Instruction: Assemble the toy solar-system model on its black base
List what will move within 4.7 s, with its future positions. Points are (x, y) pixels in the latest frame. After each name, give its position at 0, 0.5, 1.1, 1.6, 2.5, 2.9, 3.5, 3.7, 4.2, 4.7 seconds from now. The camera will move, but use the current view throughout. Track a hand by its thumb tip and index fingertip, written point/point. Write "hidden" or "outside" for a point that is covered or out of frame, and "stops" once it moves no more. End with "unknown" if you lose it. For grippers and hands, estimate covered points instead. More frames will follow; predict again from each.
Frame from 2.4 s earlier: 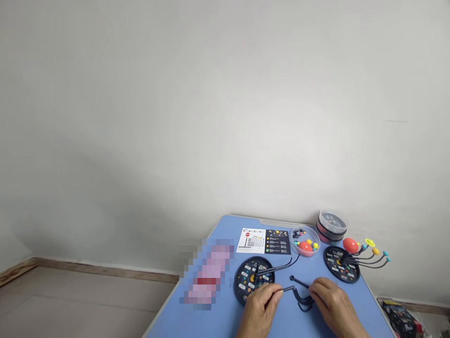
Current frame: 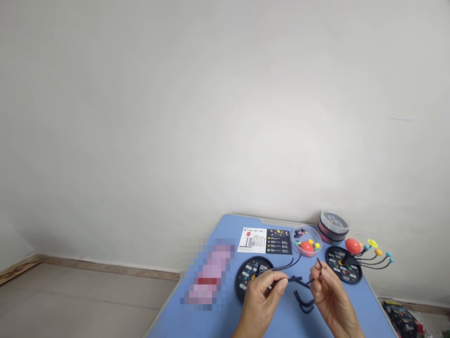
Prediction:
black straight arm with ring end: (289, 280) (289, 279) (289, 276) (289, 279) (290, 278) (285, 279) (283, 283) (281, 285) (279, 283) (272, 268)
thin curved black rod: (320, 267) (310, 281) (315, 269) (306, 274) (312, 276) (307, 276) (302, 283) (300, 286) (294, 283) (287, 264)
left hand: (285, 279)/(290, 285) (284, 278)/(289, 283) (285, 276)/(290, 282) (287, 279)/(292, 283) (291, 275)/(294, 280) (291, 277)/(294, 281) (291, 281)/(294, 290) (290, 281)/(293, 292) (282, 280)/(285, 282) (262, 267)/(262, 266)
right hand: (321, 271)/(315, 265) (314, 272)/(309, 263) (309, 275)/(307, 269) (303, 277)/(305, 278) (307, 279)/(304, 277) (300, 280)/(298, 279) (298, 284)/(300, 291) (297, 285)/(297, 291) (290, 283)/(290, 281) (282, 264)/(281, 263)

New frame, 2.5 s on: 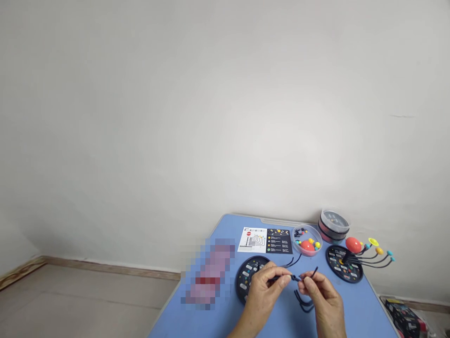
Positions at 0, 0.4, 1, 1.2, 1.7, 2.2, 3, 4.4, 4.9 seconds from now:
black straight arm with ring end: (290, 277) (284, 278) (282, 282) (281, 284) (278, 282) (271, 267) (272, 261) (270, 262) (269, 269)
thin curved black rod: (311, 275) (307, 276) (301, 282) (300, 285) (293, 282) (286, 263) (286, 257) (285, 257) (282, 264)
left hand: (290, 274)/(293, 279) (290, 276)/(294, 280) (290, 280)/(293, 289) (290, 280)/(292, 291) (281, 279)/(285, 282) (261, 267)/(262, 265) (262, 264)/(264, 261) (261, 265)/(263, 263) (260, 274)/(261, 273)
right hand: (306, 278)/(304, 276) (299, 279)/(298, 278) (298, 283)/(299, 290) (296, 285)/(297, 290) (289, 282)/(289, 280) (281, 263)/(281, 262) (282, 258)/(282, 255) (280, 259)/(280, 254) (283, 262)/(281, 258)

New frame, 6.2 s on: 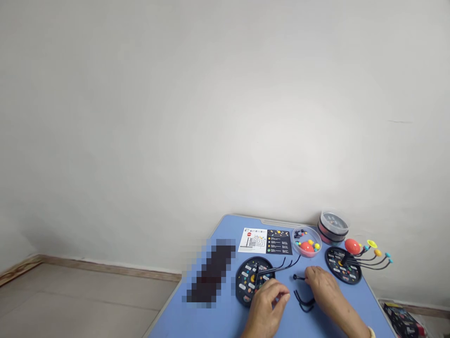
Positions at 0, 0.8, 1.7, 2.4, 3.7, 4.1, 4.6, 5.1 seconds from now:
black straight arm with ring end: (300, 278) (290, 284) (289, 285) (289, 283) (290, 273) stops
thin curved black rod: hidden hidden (303, 291) (313, 272) (310, 275) (312, 266) (317, 268) (317, 275)
left hand: (285, 292)/(289, 302) (290, 285)/(294, 288) (291, 285)/(295, 290) (290, 283)/(292, 286) (289, 276)/(294, 276) stops
right hand: (312, 278)/(307, 282) (311, 295)/(305, 304) (311, 288)/(306, 296) (315, 283)/(309, 279) (310, 281)/(308, 281) (313, 275)/(311, 272) (313, 273)/(313, 264) (313, 275)/(308, 274)

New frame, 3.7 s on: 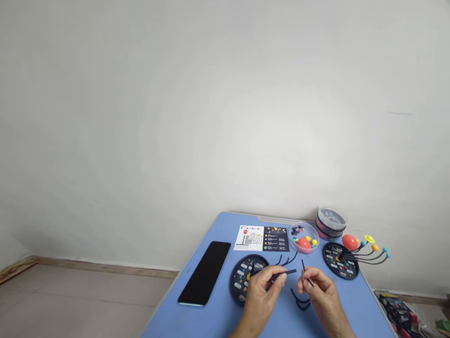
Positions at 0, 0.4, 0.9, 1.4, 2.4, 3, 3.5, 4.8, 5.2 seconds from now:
thin curved black rod: (306, 273) (309, 264) (314, 266) (314, 273) (313, 275) (312, 276) stops
right hand: (306, 280)/(304, 279) (309, 274)/(307, 271) (309, 271)/(309, 262) (309, 273)/(305, 273) (307, 274)/(305, 276) (307, 275)/(305, 277) (307, 276)/(305, 278) (306, 278)/(306, 281) (305, 278)/(305, 281)

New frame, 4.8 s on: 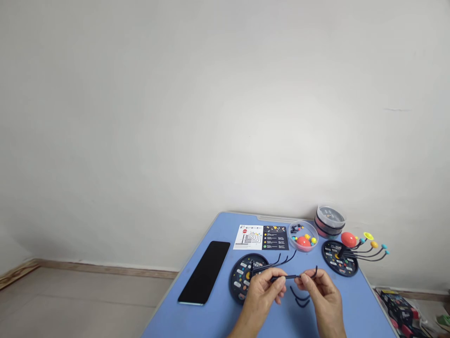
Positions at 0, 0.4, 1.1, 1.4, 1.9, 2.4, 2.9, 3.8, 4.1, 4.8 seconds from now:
black straight arm with ring end: (285, 277) (285, 277) (284, 279) (280, 277) (261, 261) (265, 259) stops
thin curved black rod: (311, 276) (311, 276) (306, 280) (301, 275) (281, 255) (280, 255) (278, 256) (286, 258) (286, 258) (282, 260)
left hand: (288, 277)/(288, 279) (288, 277)/(287, 280) (287, 278)/(286, 284) (284, 281)/(282, 273) (247, 259)/(250, 261) (255, 260)/(259, 259) (254, 261)/(258, 262) (254, 261)/(257, 260) stops
right hand: (304, 276)/(305, 279) (302, 276)/(303, 279) (299, 279)/(299, 284) (295, 273)/(296, 278) (279, 259)/(280, 248) (281, 256)/(282, 246) (281, 257)/(283, 241) (277, 262)/(277, 254) (277, 262)/(277, 255) (277, 263)/(278, 258)

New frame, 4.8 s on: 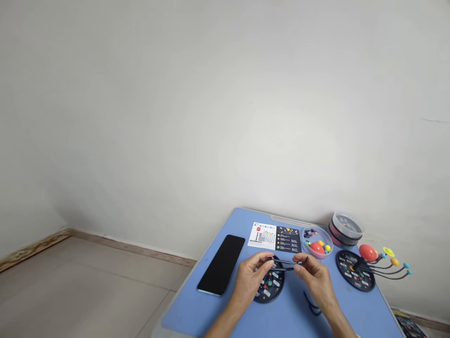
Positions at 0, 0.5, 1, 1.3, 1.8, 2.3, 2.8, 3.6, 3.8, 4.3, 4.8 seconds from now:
black straight arm with ring end: (283, 260) (282, 260) (265, 252) (266, 250) (268, 251) (270, 252) (273, 257) (277, 264) (277, 263) (276, 258) (276, 258)
thin curved black rod: (300, 263) (302, 260) (275, 248) (275, 247) (279, 248) (282, 249) (288, 251) (294, 260) (295, 259) (293, 253) (293, 253)
left hand: (273, 261)/(274, 256) (274, 262)/(275, 259) (266, 253)/(266, 248) (267, 253)/(266, 250) (267, 255)/(266, 251) (267, 257)/(266, 253) (265, 262)/(266, 257) (265, 266)/(265, 262) (265, 265)/(266, 260) (264, 261)/(265, 257) (265, 262)/(265, 257)
right hand: (294, 265)/(294, 261) (295, 264)/(294, 255) (313, 263)/(312, 262) (280, 264)/(271, 270) (278, 263)/(274, 275) (276, 278)/(266, 272) (284, 287)/(276, 280) (295, 287)/(287, 280) (292, 284)/(283, 279) (275, 266)/(273, 275) (274, 269)/(271, 275)

